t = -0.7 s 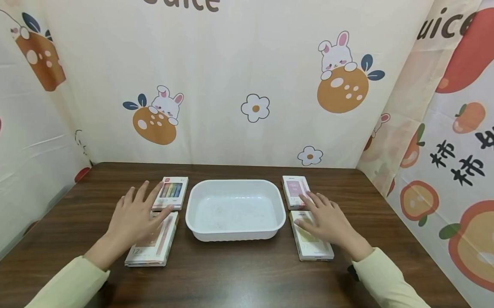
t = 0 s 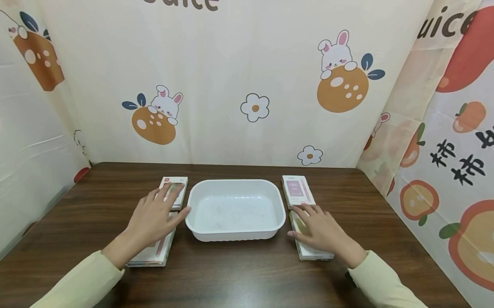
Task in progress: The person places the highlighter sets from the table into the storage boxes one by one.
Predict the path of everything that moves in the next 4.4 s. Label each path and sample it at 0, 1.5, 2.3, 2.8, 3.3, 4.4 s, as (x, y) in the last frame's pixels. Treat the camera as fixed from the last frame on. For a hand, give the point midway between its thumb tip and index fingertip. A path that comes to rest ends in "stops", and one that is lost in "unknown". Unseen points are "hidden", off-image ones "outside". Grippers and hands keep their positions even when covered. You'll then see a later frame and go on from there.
white highlighter box with yellow label: (311, 234) (312, 234) (310, 214) (300, 203) (287, 198) (263, 202)
left hand: (184, 198) (194, 205) (194, 205) unknown
right hand: (291, 222) (292, 225) (290, 203) (280, 193) (266, 191) (241, 193)

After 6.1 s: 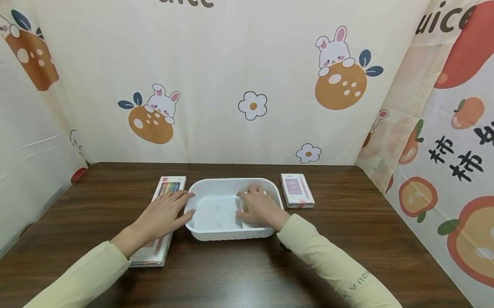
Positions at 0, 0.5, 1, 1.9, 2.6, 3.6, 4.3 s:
right hand: (236, 205) (236, 204) (239, 199) (252, 186) (272, 179) (287, 182) (286, 185)

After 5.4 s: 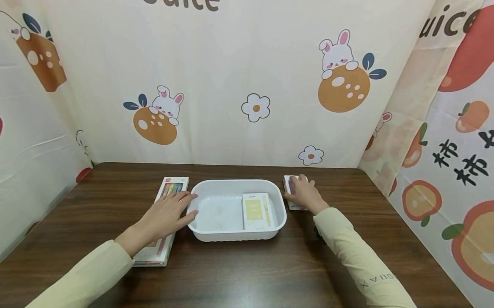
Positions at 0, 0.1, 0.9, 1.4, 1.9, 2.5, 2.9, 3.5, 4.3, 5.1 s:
white highlighter box with purple label: (299, 192) (300, 192) (304, 187) (303, 186) (293, 187) (278, 191) (268, 195) (259, 200) (260, 205) (260, 206)
right hand: (289, 187) (289, 187) (293, 182) (292, 180) (284, 182) (267, 187) (257, 191) (246, 196) (247, 203) (246, 204)

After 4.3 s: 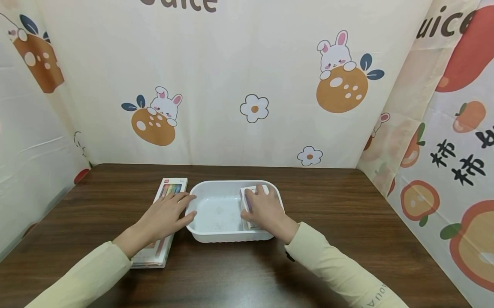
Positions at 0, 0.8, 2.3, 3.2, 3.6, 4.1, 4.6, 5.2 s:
right hand: (245, 203) (245, 204) (265, 190) (273, 193) stops

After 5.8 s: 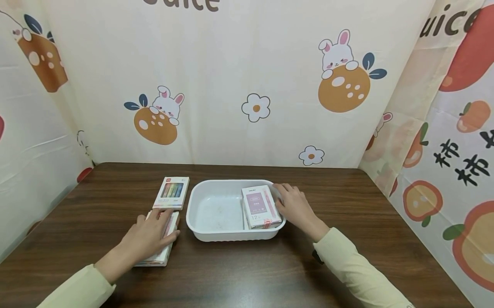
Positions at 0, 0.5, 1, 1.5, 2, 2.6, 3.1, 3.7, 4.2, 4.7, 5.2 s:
white highlighter box with orange label: (154, 238) (153, 238) (153, 235) (153, 224) (158, 210) (174, 204) (192, 201) (210, 197) (215, 205) (218, 210) (219, 211)
left hand: (174, 223) (172, 224) (170, 221) (170, 211) (173, 197) (189, 192) (206, 189) (225, 186) (230, 194) (232, 201) (232, 204)

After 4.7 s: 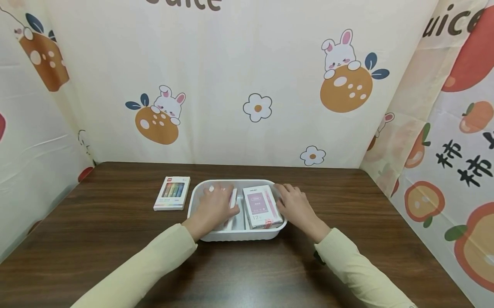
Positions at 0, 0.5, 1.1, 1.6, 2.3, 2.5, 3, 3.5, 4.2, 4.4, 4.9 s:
left hand: (233, 201) (233, 204) (232, 206) (233, 204) (230, 201) (228, 197) (220, 185) (205, 179) (184, 180) (183, 182) (182, 188)

